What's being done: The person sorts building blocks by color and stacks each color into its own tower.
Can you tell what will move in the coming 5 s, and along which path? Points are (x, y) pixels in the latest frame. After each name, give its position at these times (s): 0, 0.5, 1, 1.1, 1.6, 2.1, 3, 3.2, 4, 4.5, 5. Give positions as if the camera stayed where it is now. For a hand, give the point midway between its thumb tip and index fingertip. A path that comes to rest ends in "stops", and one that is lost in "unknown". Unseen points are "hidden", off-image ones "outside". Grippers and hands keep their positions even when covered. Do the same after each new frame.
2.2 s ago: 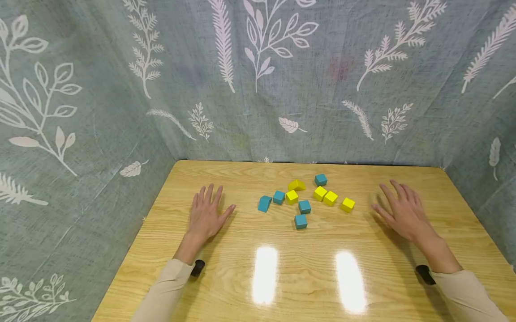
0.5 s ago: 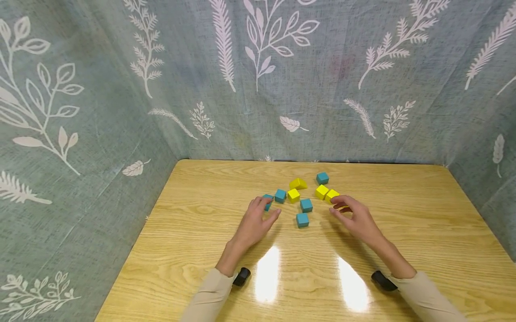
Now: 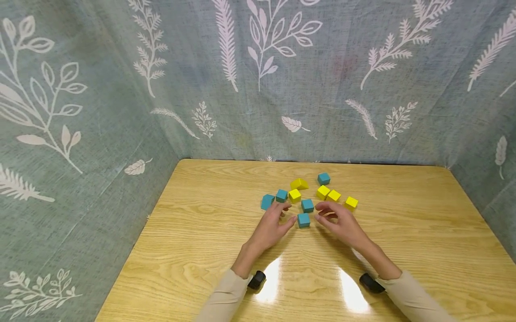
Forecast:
blue cube block: (304, 220) (303, 219) (299, 221) (296, 222) (284, 226) (274, 229) (257, 235) stops
left hand: (289, 212) (296, 220) (293, 224) (291, 224) (279, 229) (269, 233) (253, 239) stops
right hand: (311, 213) (301, 220) (295, 224) (292, 225) (280, 229) (269, 233) (252, 239) (257, 234) (288, 211) (300, 206) (298, 212)

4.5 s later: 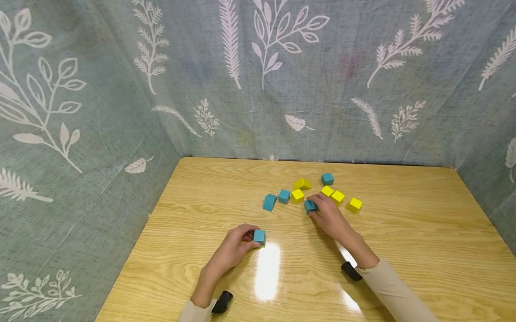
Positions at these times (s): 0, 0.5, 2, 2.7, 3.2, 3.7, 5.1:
blue cube block: (310, 207) (309, 210) (275, 236) (269, 237) stops
right hand: (303, 207) (301, 213) (266, 239) (261, 240) (265, 216) (271, 199) (272, 205)

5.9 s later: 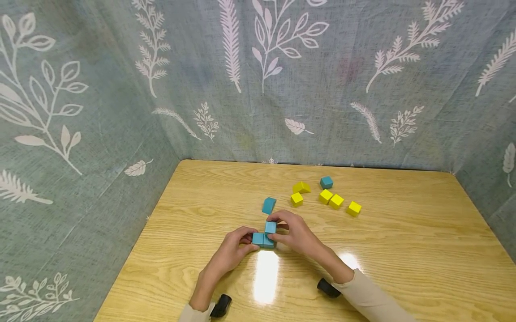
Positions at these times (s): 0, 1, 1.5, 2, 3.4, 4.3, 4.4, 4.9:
blue cube block: (271, 228) (258, 235) stops
right hand: (261, 230) (248, 238) (248, 238) (254, 231) (297, 196) (313, 184) (314, 183) (318, 185)

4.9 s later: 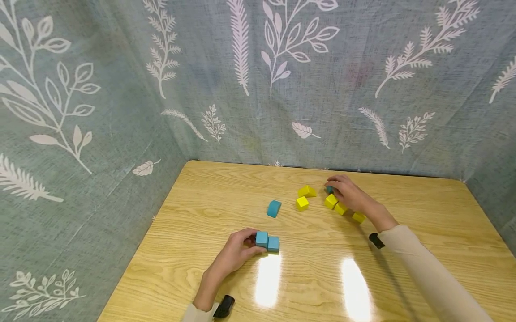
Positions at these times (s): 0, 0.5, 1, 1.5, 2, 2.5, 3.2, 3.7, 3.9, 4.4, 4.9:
blue cube block: (331, 190) (337, 187) (333, 189) (328, 197) (316, 209) (302, 220) (281, 235) (274, 240) stops
right hand: (324, 189) (329, 189) (326, 190) (322, 199) (311, 212) (296, 223) (276, 238) (269, 243) (268, 244) (268, 244) (268, 238)

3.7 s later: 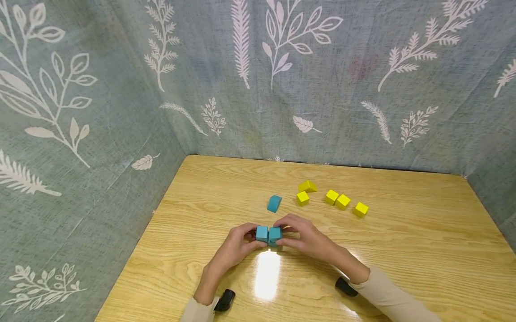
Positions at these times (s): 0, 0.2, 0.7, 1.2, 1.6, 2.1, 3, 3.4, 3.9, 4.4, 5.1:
blue triangular block: (274, 203) (274, 203) (274, 203) (274, 203) (274, 203) (274, 204) (276, 208) (277, 211) (279, 214) (273, 223) (269, 230)
right hand: (269, 237) (268, 238) (268, 238) (268, 232) (270, 214) (268, 203) (269, 208) (271, 212) (273, 216) (266, 226) (260, 233)

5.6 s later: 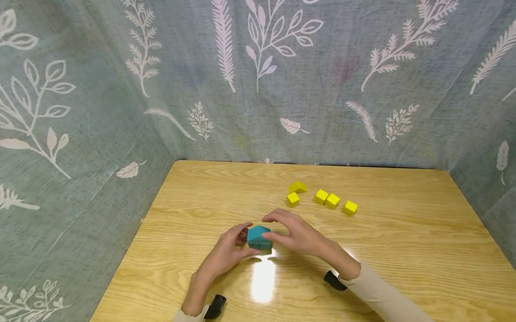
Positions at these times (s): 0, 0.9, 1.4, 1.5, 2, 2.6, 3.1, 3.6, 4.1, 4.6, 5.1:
yellow cube block: (350, 208) (350, 208) (350, 208) (350, 208) (350, 208) (350, 208) (350, 208) (350, 207) (350, 209) (346, 213) (337, 218)
left hand: (250, 238) (276, 228) (301, 224) (305, 224) (322, 223) (335, 213) (340, 208) (343, 208) (343, 210) (340, 212) (332, 217)
right hand: (257, 230) (292, 223) (311, 220) (316, 219) (335, 218) (348, 208) (348, 202) (345, 207) (345, 211) (340, 216) (330, 221)

